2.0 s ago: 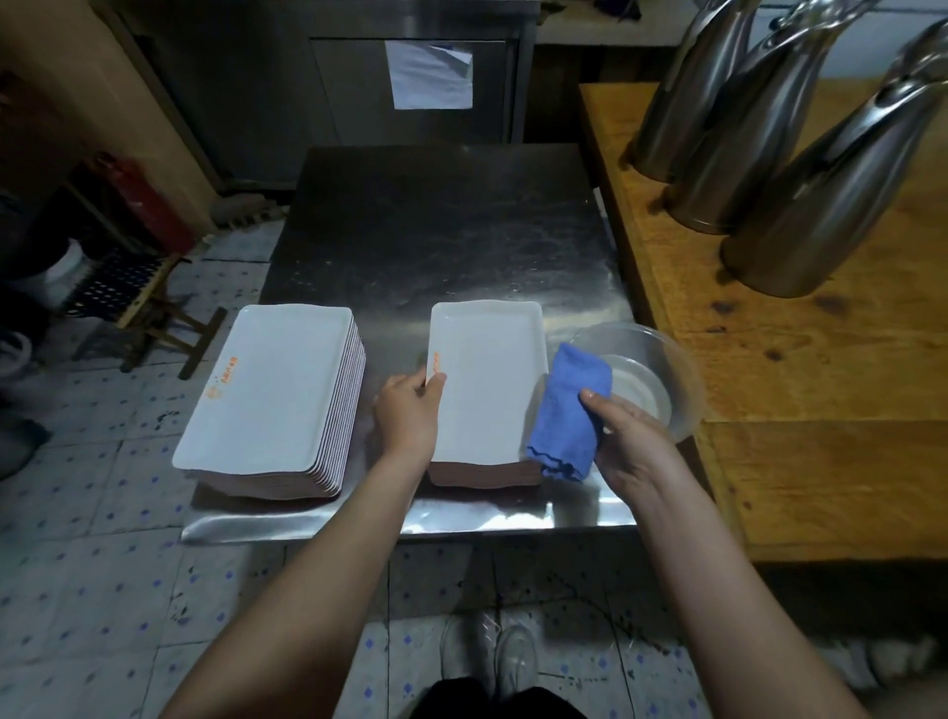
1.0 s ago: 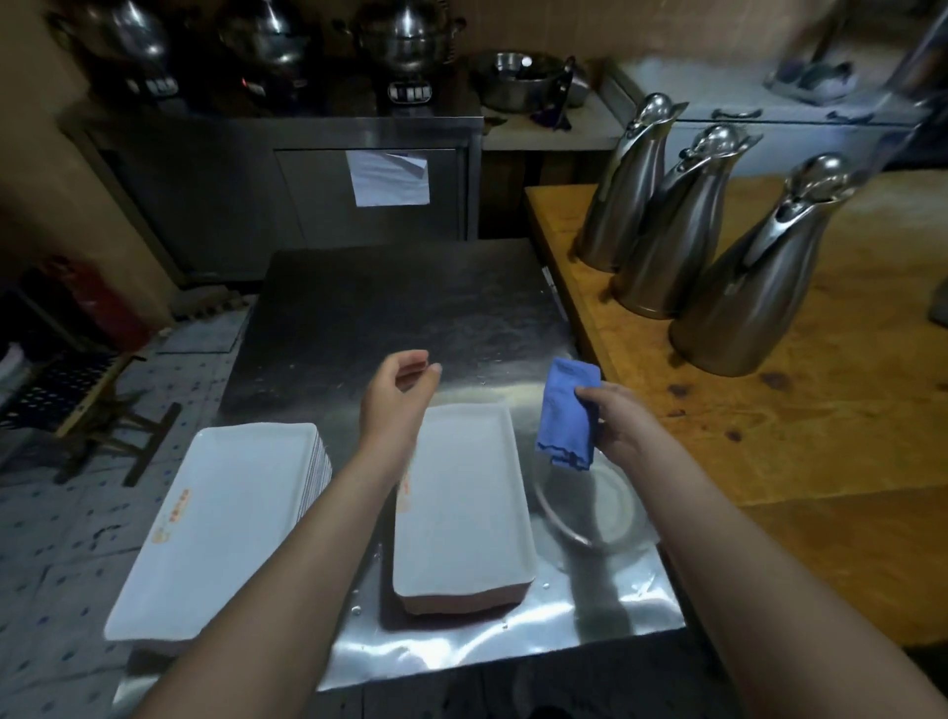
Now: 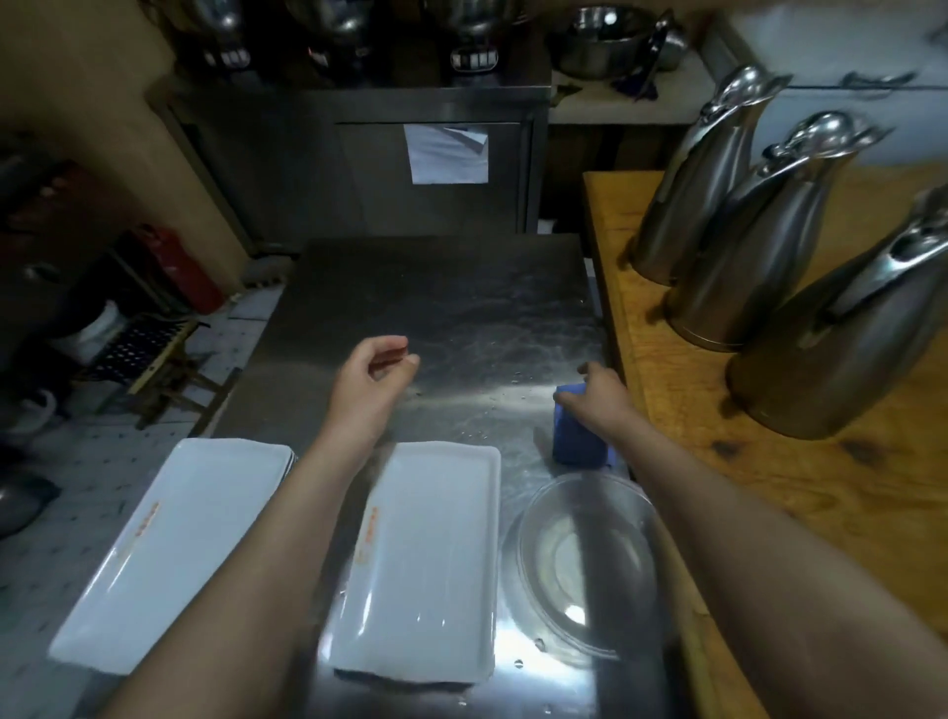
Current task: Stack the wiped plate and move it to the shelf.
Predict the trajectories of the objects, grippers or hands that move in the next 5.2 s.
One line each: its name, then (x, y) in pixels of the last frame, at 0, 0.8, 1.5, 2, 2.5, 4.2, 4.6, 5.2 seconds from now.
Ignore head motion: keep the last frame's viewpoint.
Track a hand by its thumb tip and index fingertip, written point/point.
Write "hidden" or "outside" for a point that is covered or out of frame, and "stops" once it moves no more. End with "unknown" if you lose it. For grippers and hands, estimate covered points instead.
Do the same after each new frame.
stack of white rectangular plates with red undersides: (170, 549) (170, 549) (170, 549) (170, 549) (222, 547) (74, 495) outside outside
left hand: (414, 357)/(408, 340) (15, 447)/(32, 387) outside (36, 546)/(61, 513) (172, 524)/(175, 478) (47, 477)/(87, 463) unknown
right hand: (555, 394)/(581, 371) (197, 426)/(267, 360) (14, 617)/(97, 523) (164, 576)/(228, 524) (232, 537)/(292, 492) (65, 507)/(93, 484) unknown

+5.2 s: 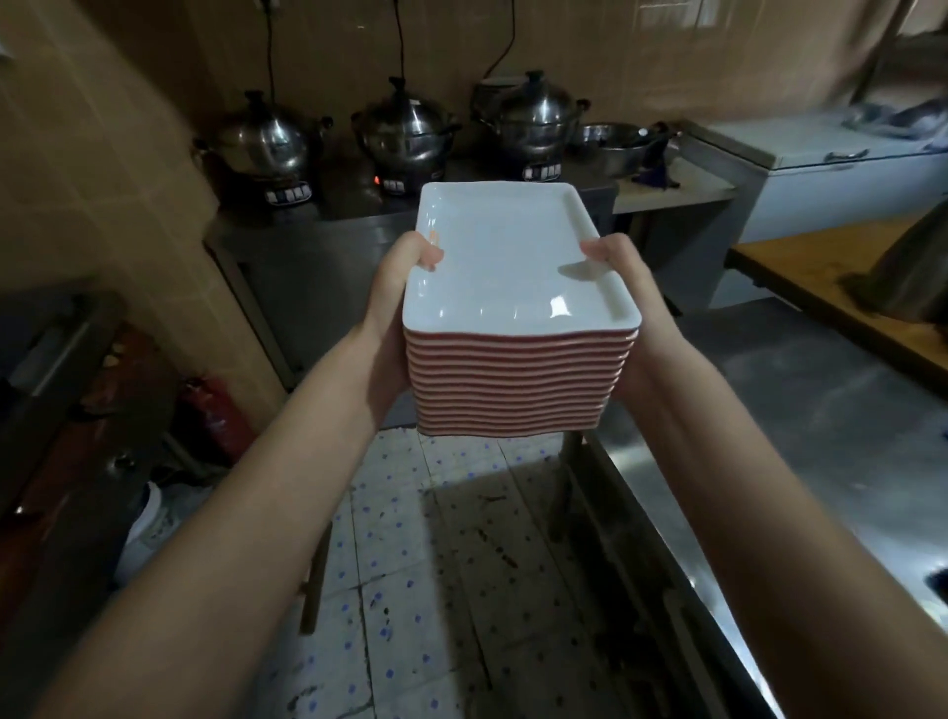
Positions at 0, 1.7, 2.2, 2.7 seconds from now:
stack of white rectangular plates with red undersides: (512, 297) (628, 123) (697, 106) (825, 92)
left hand: (445, 256)/(466, 266) (612, 108)/(621, 107) (689, 86)/(692, 85) (816, 60)/(828, 73)
right hand: (583, 252)/(559, 278) (648, 104)/(636, 113) (715, 85)/(702, 95) (851, 66)/(837, 79)

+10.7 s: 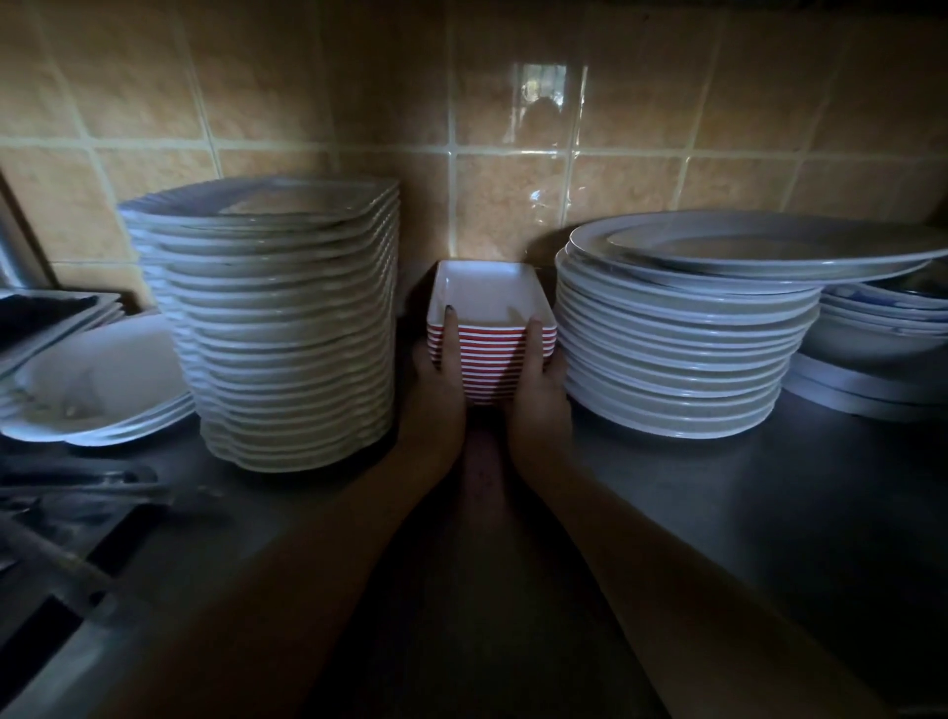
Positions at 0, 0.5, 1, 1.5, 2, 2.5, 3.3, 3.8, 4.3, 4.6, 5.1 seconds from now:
stack of white rectangular plates with red undersides: (490, 326) (494, 331) (474, 340) (474, 340) hidden hidden hidden hidden hidden hidden hidden
left hand: (446, 360)/(426, 304) (448, 379)/(429, 306) (223, 319)/(177, 356) outside unknown
right hand: (534, 334)/(547, 326) (526, 379)/(547, 320) (314, 306)/(335, 295) outside unknown

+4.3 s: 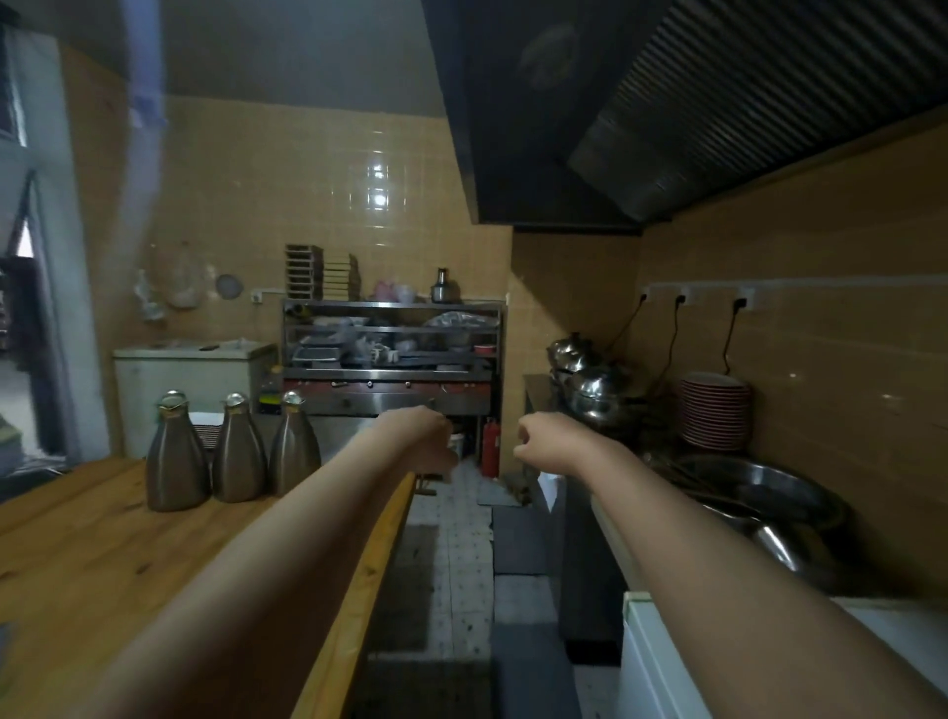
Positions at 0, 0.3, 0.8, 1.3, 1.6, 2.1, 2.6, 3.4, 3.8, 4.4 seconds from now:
left hand: (449, 450)/(439, 450) (464, 404)/(455, 412) (464, 354)/(463, 352) (475, 337)/(469, 337) (467, 334)/(459, 335) (437, 322)/(433, 323) (420, 319)/(415, 320) (344, 314)/(337, 316) (305, 313)/(299, 315) (241, 308)/(236, 309)
right hand: (520, 448)/(525, 459) (515, 413)/(521, 416) (515, 358)/(518, 358) (507, 337)/(508, 338) (496, 332)/(496, 332) (464, 325)/(464, 325) (440, 319)/(441, 321) (359, 311)/(357, 313) (320, 309)/(318, 311) (251, 305)/(245, 305)

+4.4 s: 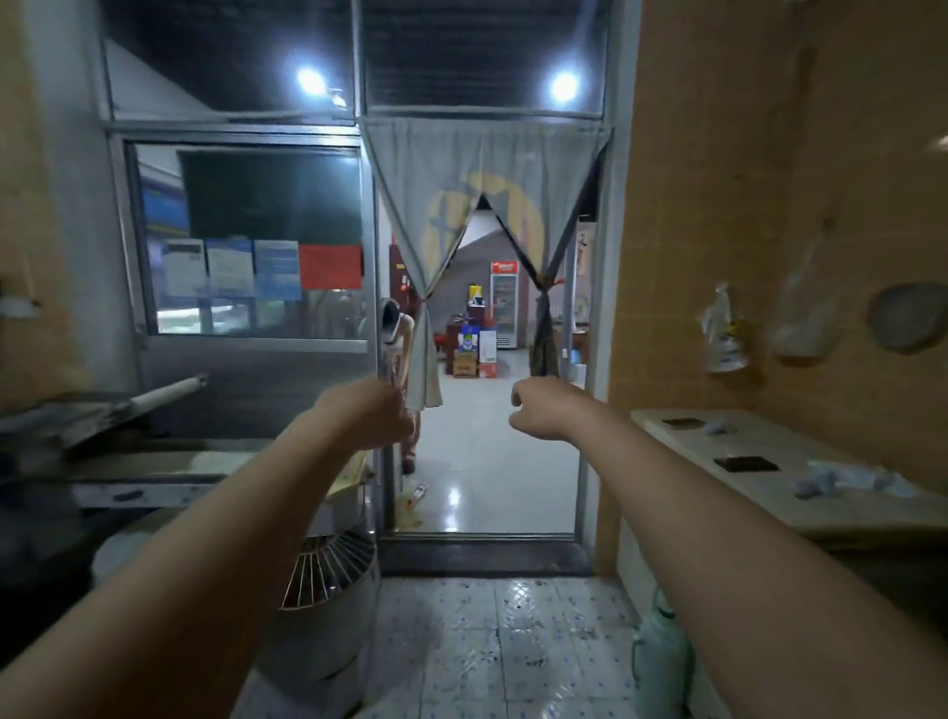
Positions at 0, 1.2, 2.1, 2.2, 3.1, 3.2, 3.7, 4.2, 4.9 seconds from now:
left hand: (410, 417)/(389, 419) (223, 361)/(204, 367) outside outside outside outside outside outside outside
right hand: (514, 411)/(517, 404) (274, 350)/(271, 350) outside outside outside outside outside outside outside

